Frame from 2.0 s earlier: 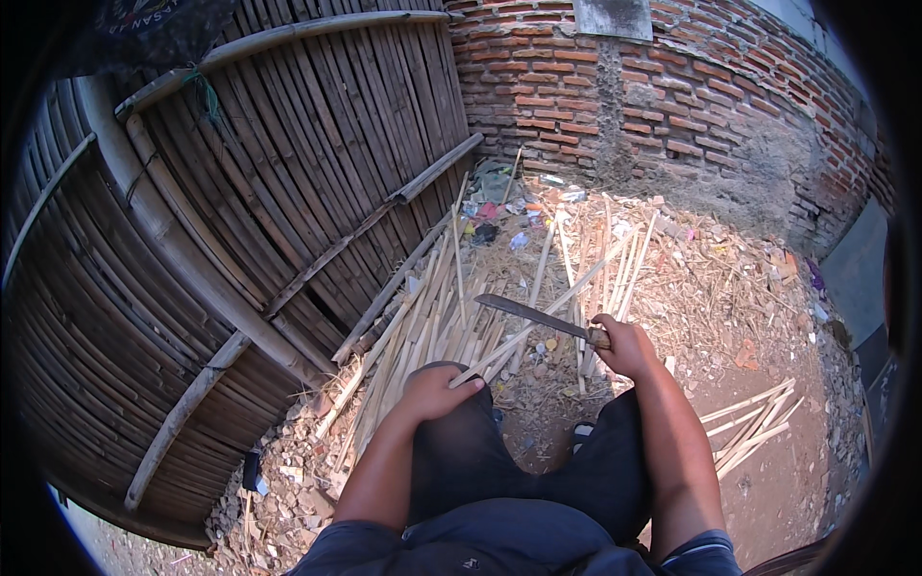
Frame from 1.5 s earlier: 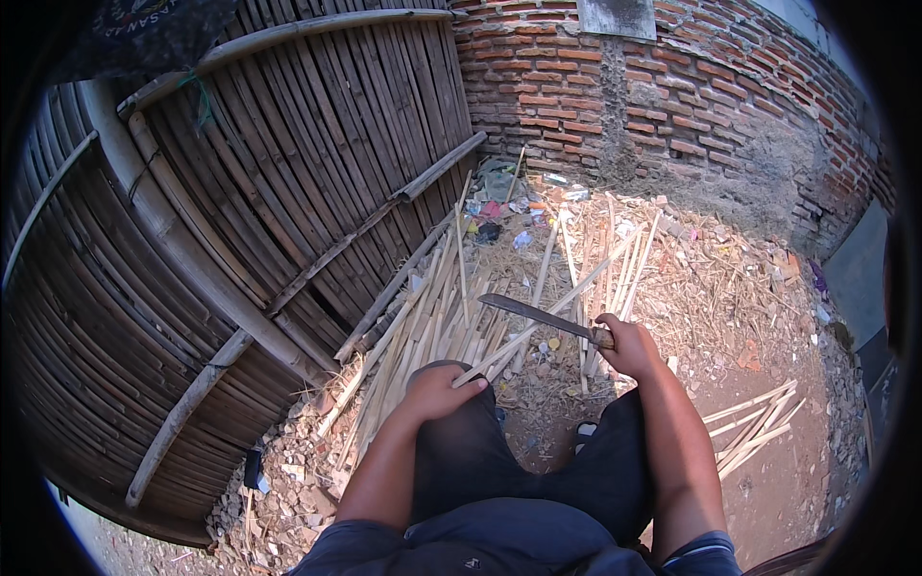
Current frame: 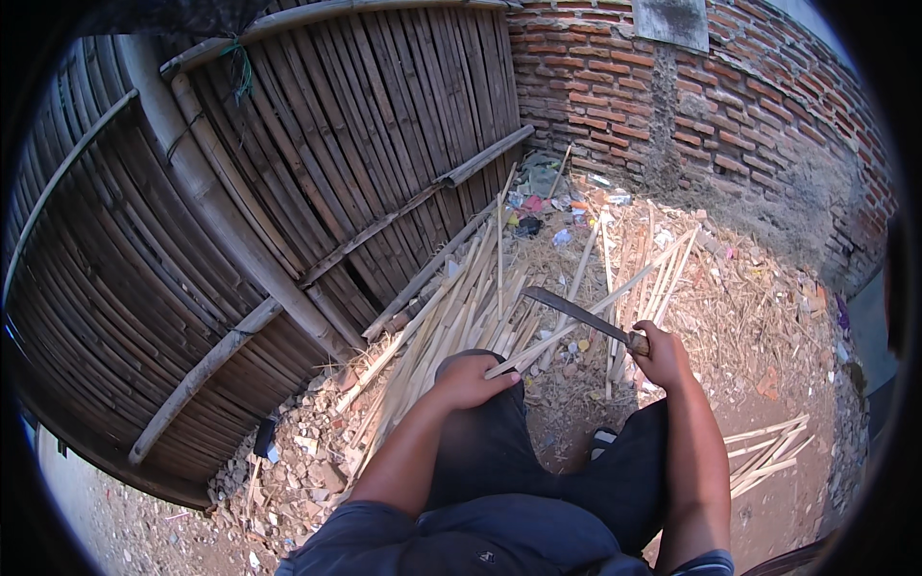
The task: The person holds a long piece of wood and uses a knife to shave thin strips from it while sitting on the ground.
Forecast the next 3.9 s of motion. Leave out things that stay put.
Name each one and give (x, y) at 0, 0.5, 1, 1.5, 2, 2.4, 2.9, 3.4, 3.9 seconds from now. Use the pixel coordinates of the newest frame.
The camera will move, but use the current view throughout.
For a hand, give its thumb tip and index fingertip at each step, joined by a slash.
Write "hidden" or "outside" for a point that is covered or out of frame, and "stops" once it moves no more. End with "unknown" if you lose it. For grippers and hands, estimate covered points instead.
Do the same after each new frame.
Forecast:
machete with wooden handle: (588, 317) (601, 235) (572, 285) (559, 295) (569, 288) (601, 257) (593, 258) (583, 272) (573, 280)
long pale bamboo strip: (583, 315) (561, 240) (586, 272) (596, 265) (594, 260) (591, 262) (585, 266) (576, 257) (576, 252)
left hand: (517, 379)/(499, 377) (527, 280)/(501, 281) (544, 303)/(522, 303) (546, 300)/(529, 296) (546, 300)/(528, 302) (543, 301)/(524, 305) (535, 299)/(525, 300) (540, 299)/(519, 289) (543, 299)/(520, 292)
right hand: (632, 352)/(638, 328) (635, 287)/(645, 280) (624, 313)/(631, 303) (618, 317)/(626, 307) (626, 314)/(633, 304) (640, 305)/(648, 301) (635, 307)/(643, 299) (627, 309)/(637, 305) (619, 313)/(629, 307)

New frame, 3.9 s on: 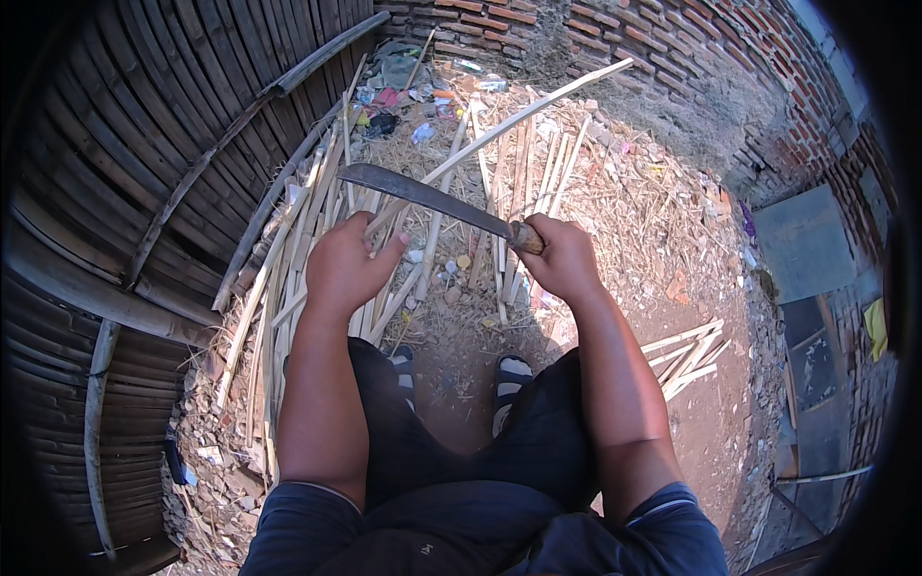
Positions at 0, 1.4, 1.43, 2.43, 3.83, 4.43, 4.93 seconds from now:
machete with wooden handle: (444, 203) (424, 223) (428, 222) (517, 149) (440, 220) (446, 219) (432, 230)
long pale bamboo strip: (447, 166) (491, 190) (491, 192) (464, 182) (473, 189) stops
left hand: (404, 240)/(371, 230) (427, 243)/(407, 248) (426, 243)/(406, 248) (398, 235)/(376, 245) (397, 237)/(378, 244) (400, 240)/(383, 246) (405, 235)/(394, 244)
right hand: (515, 245)/(529, 236) (516, 248)/(525, 237) (516, 248)/(524, 237) (561, 223)/(569, 214) (527, 250)/(533, 239) stops

